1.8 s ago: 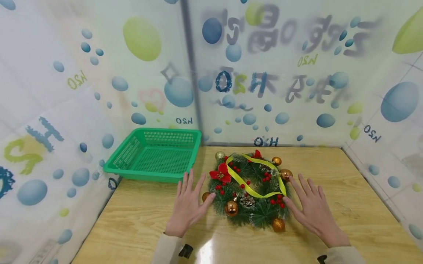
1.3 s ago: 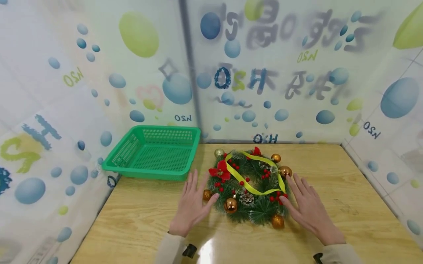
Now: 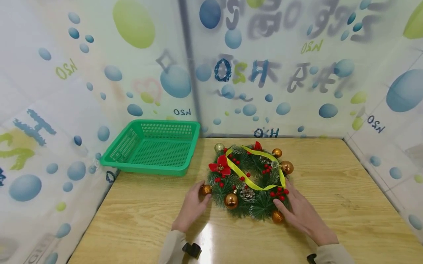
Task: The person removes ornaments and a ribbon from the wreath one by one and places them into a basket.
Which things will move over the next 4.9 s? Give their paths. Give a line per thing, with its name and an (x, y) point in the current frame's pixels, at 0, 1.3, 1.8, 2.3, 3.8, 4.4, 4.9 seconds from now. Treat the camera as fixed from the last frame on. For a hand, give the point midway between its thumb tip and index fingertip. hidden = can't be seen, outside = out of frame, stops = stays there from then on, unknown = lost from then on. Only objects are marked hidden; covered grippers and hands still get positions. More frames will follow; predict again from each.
small orange bauble: (206, 190) (208, 186) (209, 184) (211, 180) (183, 158) (171, 154) (166, 148)
left hand: (204, 188) (207, 187) (208, 184) (210, 180) (182, 158) (169, 154) (164, 147)

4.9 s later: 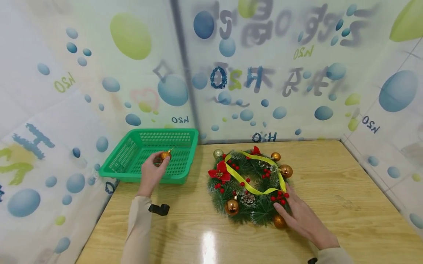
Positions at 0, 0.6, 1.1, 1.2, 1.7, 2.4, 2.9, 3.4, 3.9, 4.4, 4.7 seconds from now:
small orange bauble: (165, 155) (157, 153) (152, 154) (152, 153) (155, 173) stops
left hand: (163, 155) (154, 152) (149, 152) (148, 152) (144, 152) (156, 152) (168, 158) (183, 169) (198, 183) (216, 195) (224, 201)

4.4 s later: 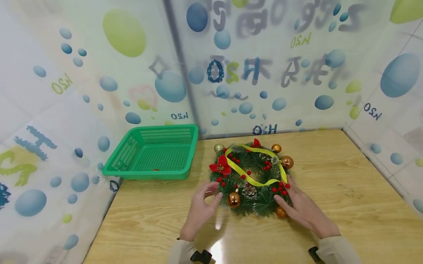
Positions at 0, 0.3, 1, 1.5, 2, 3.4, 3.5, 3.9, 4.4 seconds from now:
shiny copper bauble: (233, 199) (233, 199) (234, 197) (234, 190) (236, 181) (237, 172) (238, 172) (239, 172) (225, 165)
left hand: (217, 189) (226, 195) (231, 198) (231, 191) (233, 181) (234, 170) (235, 170) (235, 170) (222, 164)

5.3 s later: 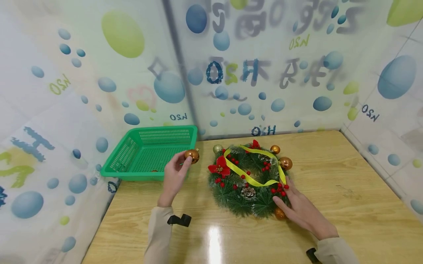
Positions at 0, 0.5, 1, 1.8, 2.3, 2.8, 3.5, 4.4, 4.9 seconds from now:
shiny copper bauble: (192, 156) (168, 155) (157, 154) (149, 153) (155, 159) (168, 146) stops
left hand: (187, 155) (164, 153) (152, 152) (145, 151) (141, 150) (144, 151) (158, 161) (196, 181) (210, 190)

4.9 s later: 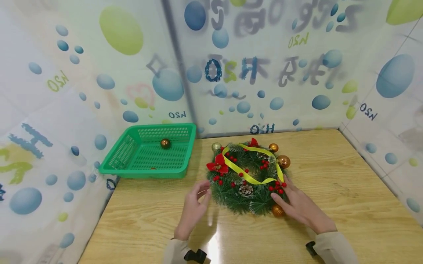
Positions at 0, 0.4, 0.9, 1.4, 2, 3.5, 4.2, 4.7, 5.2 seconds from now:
left hand: (208, 188) (215, 194) (216, 198) (216, 199) (213, 194) (212, 198) (224, 206) (223, 203) (219, 196)
right hand: (274, 189) (275, 185) (275, 185) (273, 188) (271, 191) (291, 181) (279, 185) (277, 187) (274, 191)

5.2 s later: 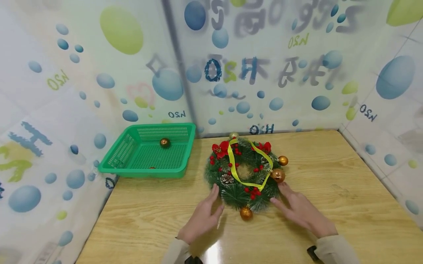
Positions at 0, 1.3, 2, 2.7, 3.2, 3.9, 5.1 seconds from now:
left hand: (217, 196) (213, 188) (217, 198) (224, 204) (224, 202) (219, 196) unknown
right hand: (272, 191) (267, 203) (287, 189) (282, 172) (279, 175) (277, 179) (274, 188)

